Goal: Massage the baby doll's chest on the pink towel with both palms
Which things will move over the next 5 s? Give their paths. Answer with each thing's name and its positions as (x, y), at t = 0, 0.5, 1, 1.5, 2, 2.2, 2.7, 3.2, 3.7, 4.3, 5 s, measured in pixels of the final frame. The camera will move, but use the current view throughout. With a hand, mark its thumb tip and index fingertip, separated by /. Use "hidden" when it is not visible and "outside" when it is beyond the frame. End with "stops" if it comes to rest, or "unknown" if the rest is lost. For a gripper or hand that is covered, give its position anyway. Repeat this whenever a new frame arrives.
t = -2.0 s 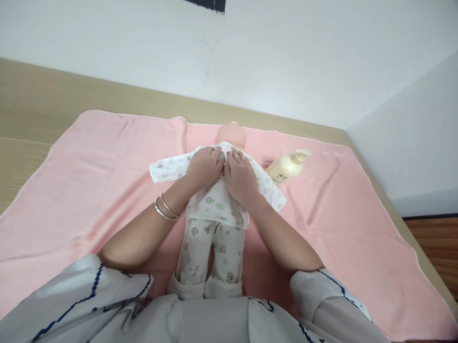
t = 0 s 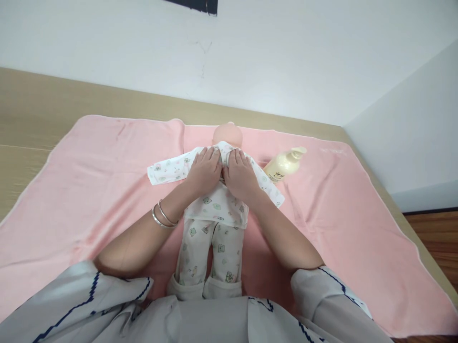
left hand: (217, 161)/(221, 154) (218, 162)/(223, 154) (217, 164)/(220, 152) (219, 160)/(220, 151) (219, 159)/(212, 148) (219, 159)/(216, 150) (219, 160)/(218, 153) (220, 160)/(217, 152) (219, 160)/(217, 153) (218, 160)/(217, 150) (220, 161)/(222, 155)

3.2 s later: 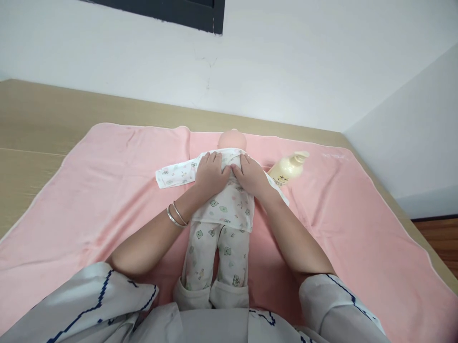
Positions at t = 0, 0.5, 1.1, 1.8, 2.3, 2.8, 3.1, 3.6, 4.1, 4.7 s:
right hand: (233, 163)/(239, 154) (233, 163)/(239, 155) (232, 163)/(239, 154) (233, 162)/(237, 156) (229, 169)/(235, 160) (232, 161)/(238, 159) (229, 168)/(233, 162) (231, 164)/(237, 157) (231, 164)/(238, 155) (231, 166)/(234, 157)

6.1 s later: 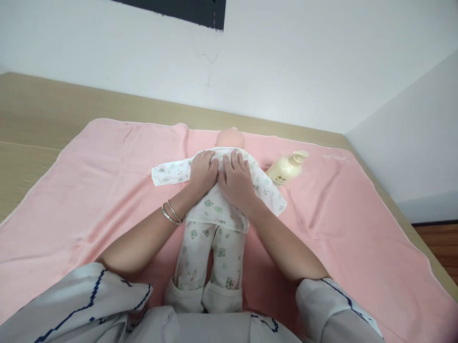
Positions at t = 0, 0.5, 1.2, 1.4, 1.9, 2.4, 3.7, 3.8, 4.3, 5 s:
left hand: (214, 159)/(218, 155) (214, 159)/(218, 155) (219, 160)/(223, 162) (235, 159)/(239, 164) (277, 128)/(304, 136) (265, 130)/(297, 139) (274, 209)/(297, 142) unknown
right hand: (223, 169)/(224, 155) (224, 168)/(222, 153) (226, 170)/(217, 157) (239, 159)/(229, 142) (287, 139)/(282, 136) (276, 139)/(278, 132) (278, 220)/(300, 153) (259, 221)/(277, 160) (281, 203)/(273, 135) (197, 244)/(222, 160)

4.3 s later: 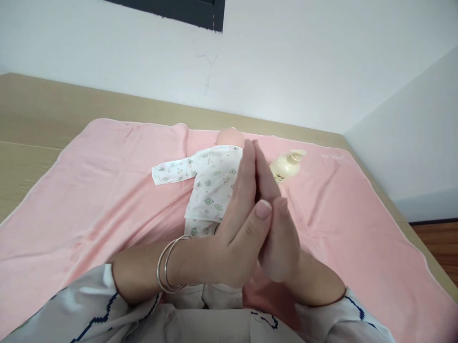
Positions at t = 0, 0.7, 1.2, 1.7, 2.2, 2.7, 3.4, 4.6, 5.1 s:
left hand: (271, 208)/(273, 138) (202, 137)/(230, 123) (214, 157)/(219, 152) (215, 158)/(218, 152) (218, 159)/(219, 153) (222, 167)/(224, 174) (223, 166)/(225, 171) (221, 160)/(221, 154) (220, 162)/(223, 163)
right hand: (277, 196)/(269, 133) (197, 236)/(221, 158) (226, 167)/(216, 155) (220, 174)/(223, 157) (226, 168)/(235, 154) (231, 161)/(238, 151) (231, 161)/(234, 155) (229, 159)/(234, 152) (229, 163)/(232, 155)

